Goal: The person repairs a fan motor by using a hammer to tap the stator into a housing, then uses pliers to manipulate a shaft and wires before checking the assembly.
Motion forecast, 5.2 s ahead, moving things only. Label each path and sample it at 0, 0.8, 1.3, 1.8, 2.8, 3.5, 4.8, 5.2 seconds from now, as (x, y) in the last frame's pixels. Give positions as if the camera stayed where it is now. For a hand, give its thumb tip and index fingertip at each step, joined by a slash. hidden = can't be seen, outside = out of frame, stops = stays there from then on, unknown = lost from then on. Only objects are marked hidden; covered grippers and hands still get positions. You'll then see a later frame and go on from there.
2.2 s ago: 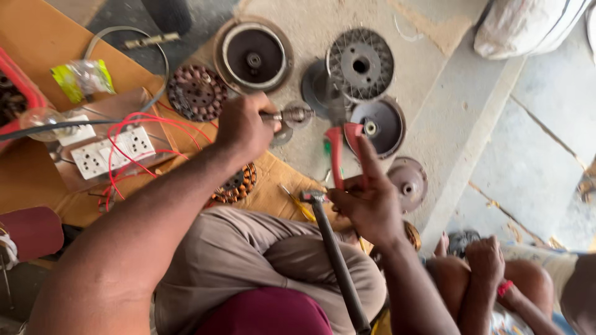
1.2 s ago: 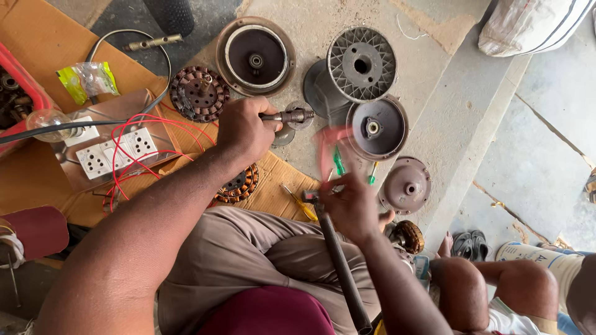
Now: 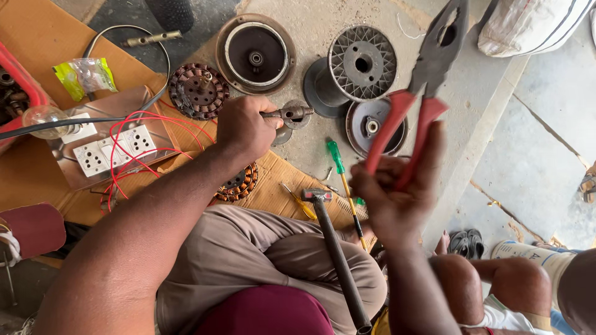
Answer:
red-handled pliers: (421, 93) (324, 135) (410, 101) (383, 107) (332, 133) (337, 132) (366, 115) (324, 127)
left hand: (282, 120)/(276, 110) (280, 117)/(272, 106) (277, 121)/(273, 112) (282, 119)/(271, 122) (273, 127)/(269, 118) (279, 120)/(273, 114) (276, 115)/(270, 105) (274, 122)/(270, 114)
right hand: (364, 174)/(438, 134) (324, 187)/(354, 139) (343, 173)/(404, 128) (349, 187)/(395, 131) (321, 200)/(344, 143) (329, 196)/(355, 142) (338, 188)/(374, 133) (320, 196)/(345, 140)

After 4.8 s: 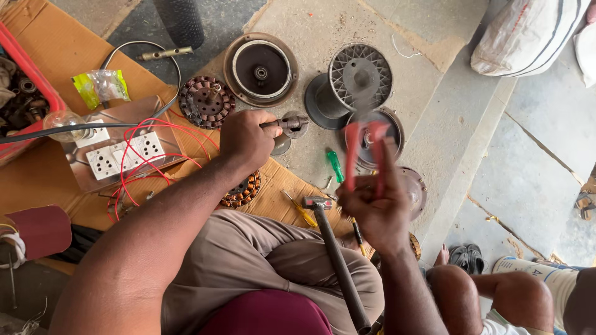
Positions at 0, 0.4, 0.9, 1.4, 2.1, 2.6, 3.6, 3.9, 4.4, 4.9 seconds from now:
red-handled pliers: (366, 126) (326, 137) (319, 138) (400, 118) (338, 175) (322, 165) (330, 162) stops
metal motor shaft: (282, 123) (281, 121) (284, 124) (282, 127) (273, 146) (262, 174) (368, 186) (367, 187) (354, 195) (292, 201)
copper-wound stator: (239, 187) (239, 187) (239, 187) (239, 187) (239, 187) (239, 187) (250, 148) (255, 147) (264, 158) (251, 192)
left hand: (281, 125)/(275, 116) (279, 132)/(275, 125) (279, 131)/(274, 124) (279, 134)/(273, 122) (266, 158)/(265, 154) (248, 176)/(256, 181) (269, 172)/(214, 135) (268, 169)/(221, 128) (213, 149)/(255, 144) (208, 174)/(264, 164)
right hand: (340, 196)/(373, 142) (322, 203)/(346, 149) (319, 188)/(351, 140) (342, 184)/(394, 145) (338, 201)/(350, 183) (343, 202)/(346, 189) (378, 210)/(372, 202) (373, 210)/(370, 204) (370, 214)/(367, 202) (312, 222)/(314, 203)

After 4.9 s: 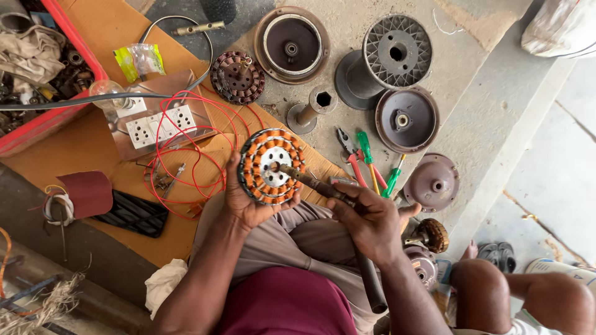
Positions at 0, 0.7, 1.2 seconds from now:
copper-wound stator: (273, 167) (316, 197) (352, 212)
left hand: (233, 152)/(287, 147) (292, 180)/(322, 173) (344, 231)/(328, 167)
right hand: (332, 205)/(335, 187) (326, 209)/(337, 190) (345, 219)/(336, 212)

